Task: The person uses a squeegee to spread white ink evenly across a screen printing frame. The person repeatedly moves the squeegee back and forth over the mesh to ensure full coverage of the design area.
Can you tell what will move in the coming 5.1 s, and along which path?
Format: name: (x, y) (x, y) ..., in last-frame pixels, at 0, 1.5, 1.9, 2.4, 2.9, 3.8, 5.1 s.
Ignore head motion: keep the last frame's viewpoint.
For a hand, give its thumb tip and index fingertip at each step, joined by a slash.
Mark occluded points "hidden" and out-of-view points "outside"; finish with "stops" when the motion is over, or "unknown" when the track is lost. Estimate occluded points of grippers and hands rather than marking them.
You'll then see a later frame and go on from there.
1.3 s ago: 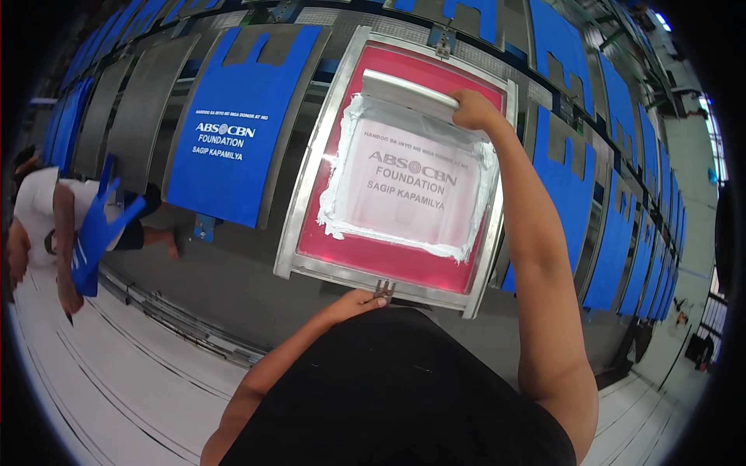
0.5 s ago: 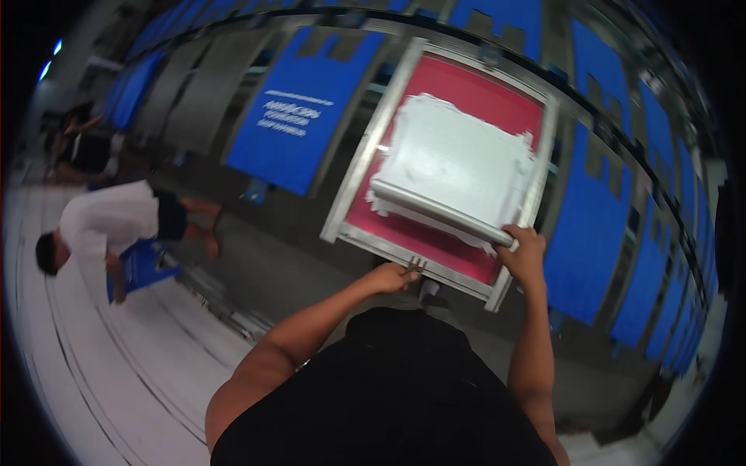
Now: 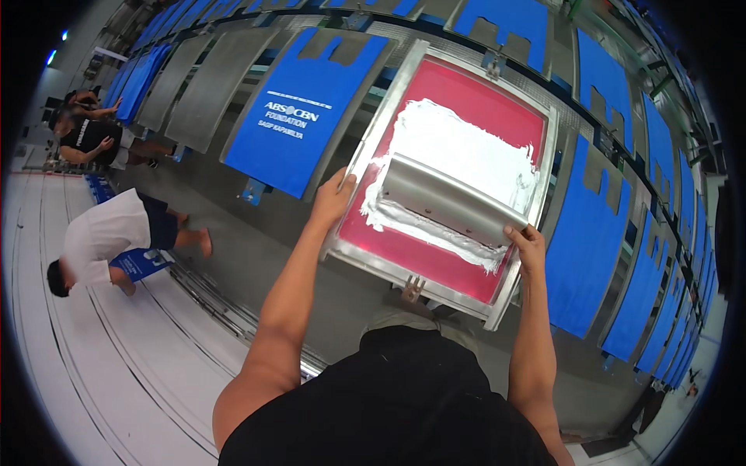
metal-handled squeegee: (452, 203) (454, 209) (444, 241) (453, 205) (438, 262) (471, 164) (476, 140)
screen printing frame with red mesh: (445, 181) (455, 192) (459, 185) stops
left hand: (353, 173)/(349, 166) (368, 186)/(362, 178) (402, 225)/(404, 215) (407, 197)/(419, 183) (390, 254)/(400, 242) (431, 158)/(430, 148) (444, 123)/(434, 102)
right hand: (508, 229)/(509, 223) (503, 232)/(507, 225) (490, 271)/(488, 256) (499, 231)/(496, 217) (483, 288)/(478, 272) (513, 198)/(508, 184) (527, 171)/(520, 157)

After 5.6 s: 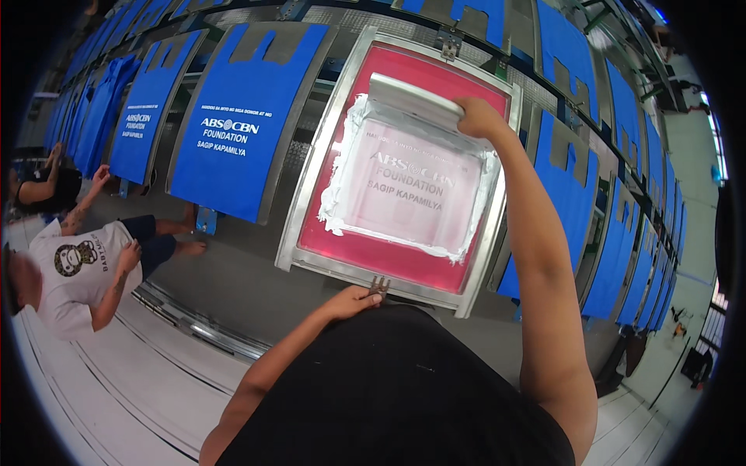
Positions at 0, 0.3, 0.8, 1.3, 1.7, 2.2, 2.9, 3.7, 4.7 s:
metal-handled squeegee: (417, 101) (396, 166) (395, 223) (408, 195) (446, 221) (475, 222) (470, 223) (486, 213) (471, 221)
screen printing frame with red mesh: (406, 169) (408, 167) (399, 166) (404, 169) (443, 185) (468, 195) (465, 203) (477, 195) (477, 195)
left hand: (381, 296)/(375, 307) (387, 294)/(379, 310) (380, 285)/(366, 300) (296, 188)/(290, 178) (347, 209)/(338, 193) (391, 217)/(382, 203) (392, 209)/(382, 194) (451, 198)/(457, 188) (433, 214)/(439, 206)
right hand: (465, 123)/(453, 104) (449, 196)/(436, 173) (460, 254)/(465, 238) (465, 219)/(468, 212) (495, 249)/(496, 238) (517, 244)/(518, 241) (511, 245)/(512, 237) (519, 234)/(518, 223) (505, 239)/(502, 230)

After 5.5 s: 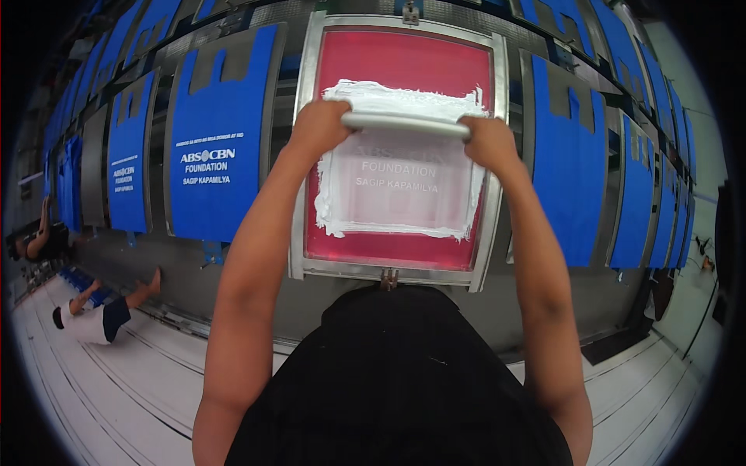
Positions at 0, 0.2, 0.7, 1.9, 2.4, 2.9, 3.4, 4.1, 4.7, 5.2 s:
metal-handled squeegee: (406, 126) (398, 243) (401, 207) (389, 82) (403, 246) (408, 196) (417, 189) (421, 186) (421, 189) (420, 215)
screen printing frame with red mesh: (399, 149) (399, 149) (399, 149) (395, 156) (404, 152) (401, 159) (407, 148) (418, 154) (418, 162) (420, 154)
left hand: (354, 134)/(348, 120) (334, 248)/(342, 239) (339, 213)/(339, 197) (396, 294)/(395, 303) (400, 285)/(395, 298) (347, 240)/(335, 241) (313, 208)/(306, 195) (321, 196)/(316, 185) (327, 193)/(320, 183) (365, 209)/(366, 198)
right hand: (471, 142)/(460, 128) (463, 255)/(451, 240) (473, 221)/(459, 203) (450, 92)/(433, 74) (437, 262)/(427, 243) (478, 216)/(480, 199) (485, 208)/(486, 193) (483, 203)/(489, 191) (481, 206)/(484, 192) (473, 228)/(467, 215)

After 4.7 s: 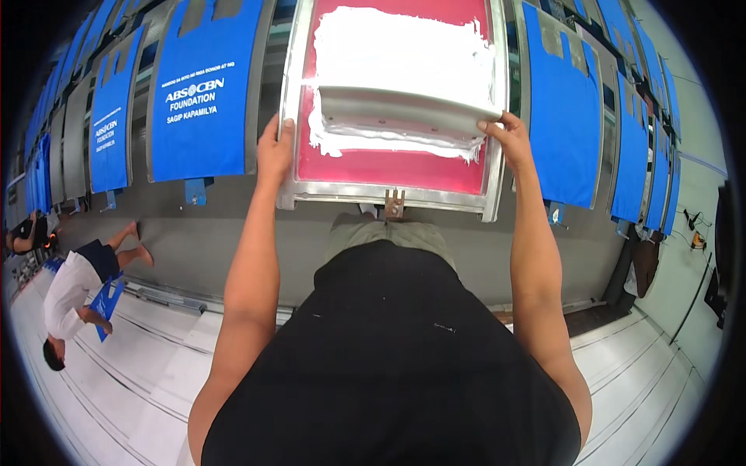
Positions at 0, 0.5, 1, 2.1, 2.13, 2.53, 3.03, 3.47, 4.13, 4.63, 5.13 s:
metal-handled squeegee: (404, 112) (409, 133) (401, 116) (402, 139) (401, 117) (402, 156) (404, 122) (407, 39) (392, 13) (408, 158) (402, 118)
left hand: (291, 122)/(282, 116) (340, 129)/(340, 115) (334, 127)/(340, 106) (337, 136)/(345, 123) (338, 122)/(346, 110) (332, 160)/(343, 147) (336, 126)/(341, 113) (359, 46)/(346, 35) (401, 221)/(398, 231) (406, 211)/(401, 229) (363, 180)/(349, 187)
right hand: (479, 127)/(479, 114) (473, 150)/(465, 135) (470, 135)/(460, 115) (467, 151)/(453, 131) (466, 139)/(453, 119) (470, 170)/(457, 157) (475, 144)/(459, 122) (472, 60)/(460, 50) (449, 22)/(433, 9) (444, 171)/(431, 153) (470, 136)/(471, 121)

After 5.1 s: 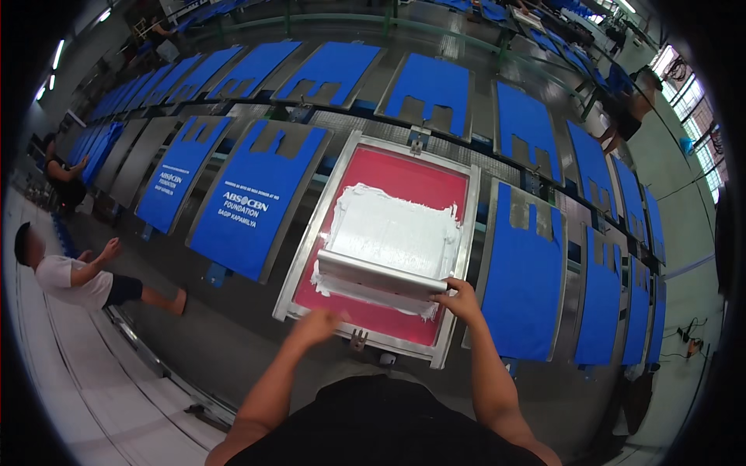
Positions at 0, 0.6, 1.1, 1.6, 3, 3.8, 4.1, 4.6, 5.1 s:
metal-handled squeegee: (382, 277) (458, 295) (520, 308) (517, 306) (523, 334) (526, 280) (518, 322) (520, 339) (520, 344)
screen printing frame with red mesh: (388, 245) (462, 263) (524, 286) (520, 296) (524, 283) stops
left hand: (342, 316)/(331, 321) (366, 285)/(357, 275) (453, 307)/(443, 298) (455, 301)/(444, 295) (486, 341)/(493, 327) (497, 278)/(497, 269) (484, 320)/(491, 314) (487, 333)/(495, 326) (489, 342)/(497, 337)
right hand: (432, 297)/(436, 286) (509, 311)/(510, 302) (561, 317)/(559, 311) (557, 317)/(555, 310) (555, 343)/(552, 331) (557, 294)/(551, 283) (547, 333)/(542, 320) (547, 349)/(543, 338) (549, 355)/(543, 344)

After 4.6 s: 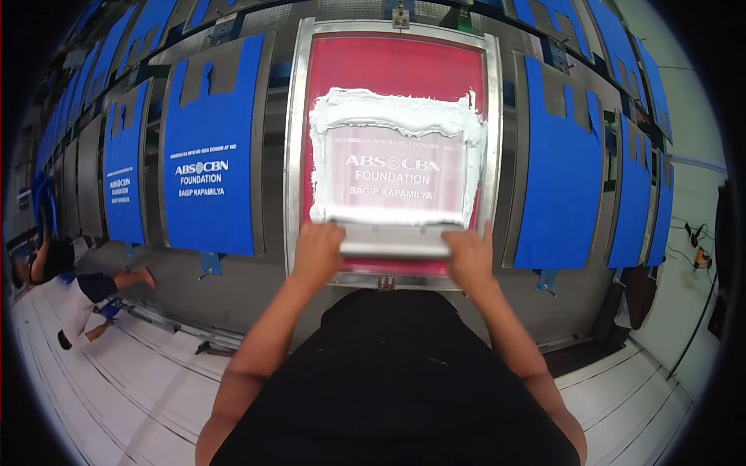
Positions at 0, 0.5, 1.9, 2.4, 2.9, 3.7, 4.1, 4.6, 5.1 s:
metal-handled squeegee: (394, 242) (394, 251) (397, 127) (390, 101) (383, 128) (400, 194) (450, 197) (556, 217) (557, 210)
screen printing frame with red mesh: (396, 154) (396, 154) (396, 154) (394, 155) (390, 162) (394, 167) (430, 171) (554, 187) (556, 191)
left hand: (333, 240)/(341, 230) (333, 254)/(341, 248) (350, 135)/(340, 120) (386, 296)/(379, 301) (400, 294)/(394, 309) (324, 242)/(320, 242) (330, 229)/(315, 216) (490, 231)/(476, 216) (486, 224)/(468, 210)
right hand: (456, 253)/(446, 236) (457, 263)/(445, 245) (462, 144)/(450, 128) (459, 117)/(450, 97) (445, 148)/(427, 127) (466, 211)/(468, 196) (514, 215)/(514, 200) (595, 232)/(593, 220) (595, 222)/(592, 209)

